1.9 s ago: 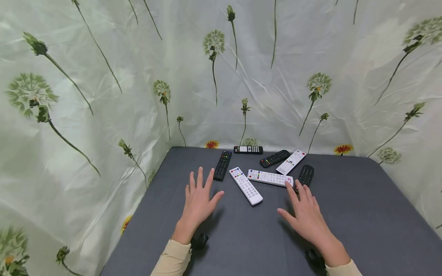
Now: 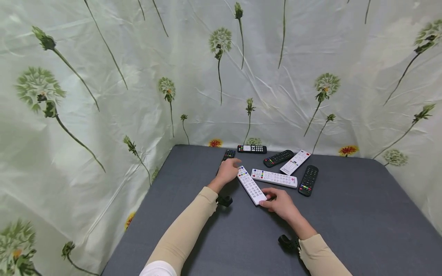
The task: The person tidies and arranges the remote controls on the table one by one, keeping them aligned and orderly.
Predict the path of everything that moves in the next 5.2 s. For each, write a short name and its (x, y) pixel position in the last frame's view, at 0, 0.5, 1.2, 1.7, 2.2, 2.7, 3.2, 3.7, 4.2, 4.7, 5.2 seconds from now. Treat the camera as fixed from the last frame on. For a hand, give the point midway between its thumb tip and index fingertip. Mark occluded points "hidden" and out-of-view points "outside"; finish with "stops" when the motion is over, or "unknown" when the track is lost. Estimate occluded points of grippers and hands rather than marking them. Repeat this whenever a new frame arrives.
white remote with blue power button: (251, 186) (251, 184) (249, 183) (233, 182) (206, 184) (196, 192) (195, 193) (193, 195) stops
left hand: (236, 166) (235, 163) (234, 160) (219, 158) (196, 159) (191, 167) (191, 169) (189, 171) (189, 172) (189, 172) (192, 162)
right hand: (259, 198) (259, 199) (255, 199) (238, 199) (209, 201) (196, 209) (195, 205) (193, 208) (193, 207) (192, 208) (197, 195)

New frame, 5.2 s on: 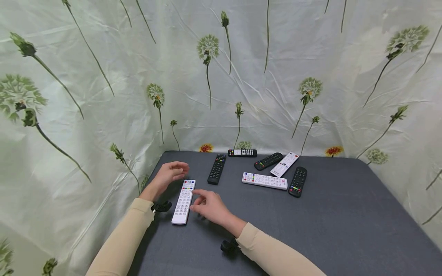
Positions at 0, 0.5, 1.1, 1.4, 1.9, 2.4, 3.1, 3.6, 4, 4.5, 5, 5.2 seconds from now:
long black remote: (217, 169) (217, 169) (217, 169) (217, 169) (219, 168) (219, 165) (213, 159) (211, 164) (206, 173) (203, 189) (202, 201) (203, 204)
left hand: (183, 168) (192, 155) (200, 149) (201, 152) (211, 167) (211, 167) (206, 161) (202, 166) (197, 175) (193, 187) (192, 192) (190, 191)
right hand: (188, 201) (207, 169) (225, 156) (227, 159) (221, 169) (219, 169) (216, 162) (214, 167) (210, 174) (209, 189) (209, 198) (208, 200)

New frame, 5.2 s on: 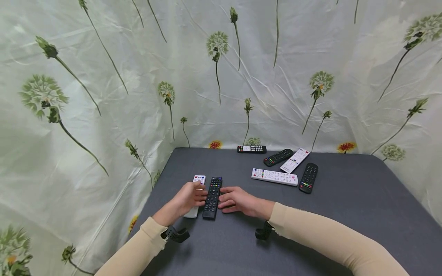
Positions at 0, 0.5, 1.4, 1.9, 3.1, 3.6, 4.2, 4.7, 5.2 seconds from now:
white remote with red logo: (274, 176) (274, 176) (274, 176) (274, 176) (275, 176) (272, 173) (266, 173) (255, 177) (246, 182)
left hand: (200, 186) (200, 186) (207, 176) (232, 175) (247, 169) (246, 170) (240, 166) (232, 166) (226, 164)
right hand: (218, 195) (217, 197) (227, 189) (262, 182) (296, 177) (293, 175) (285, 177) (272, 185) (257, 194)

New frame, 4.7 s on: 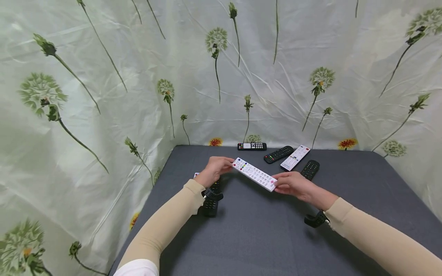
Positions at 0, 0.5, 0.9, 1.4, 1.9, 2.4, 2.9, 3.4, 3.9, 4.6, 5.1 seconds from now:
white remote with red logo: (255, 174) (245, 180) (237, 185) (231, 188) (229, 189) (229, 193) (228, 194) (228, 195) (230, 196) stops
left hand: (232, 163) (226, 162) (224, 163) (224, 165) (224, 166) (225, 170) (224, 172) (226, 174) (227, 174) (229, 175) (226, 157)
right hand: (272, 182) (257, 191) (245, 200) (234, 203) (231, 203) (231, 204) (231, 203) (232, 204) (233, 204) (235, 205) (250, 178)

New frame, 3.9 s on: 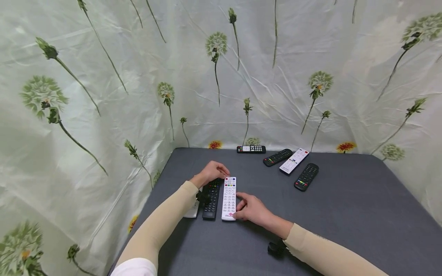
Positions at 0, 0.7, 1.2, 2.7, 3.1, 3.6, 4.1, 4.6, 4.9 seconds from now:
left hand: (226, 177) (228, 177) (225, 160) (235, 144) (235, 151) (231, 154) (230, 153) (232, 148) (234, 148)
right hand: (232, 206) (235, 207) (249, 180) (264, 148) (264, 151) (265, 157) (263, 153) (261, 155) (260, 162)

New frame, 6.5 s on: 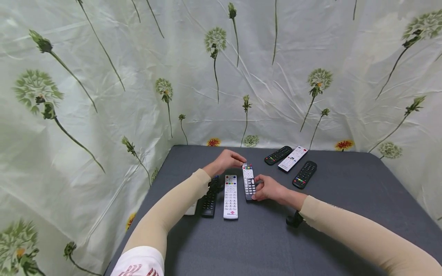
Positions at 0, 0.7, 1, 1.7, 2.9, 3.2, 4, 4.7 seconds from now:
black remote with white buttons: (249, 182) (248, 188) (247, 189) (247, 191) stops
left hand: (242, 163) (243, 167) (243, 168) (242, 172) (244, 165) (253, 161) (270, 165) (265, 166)
right hand: (251, 191) (249, 196) (249, 196) (249, 196) (253, 188) (265, 171) (287, 149) (283, 151)

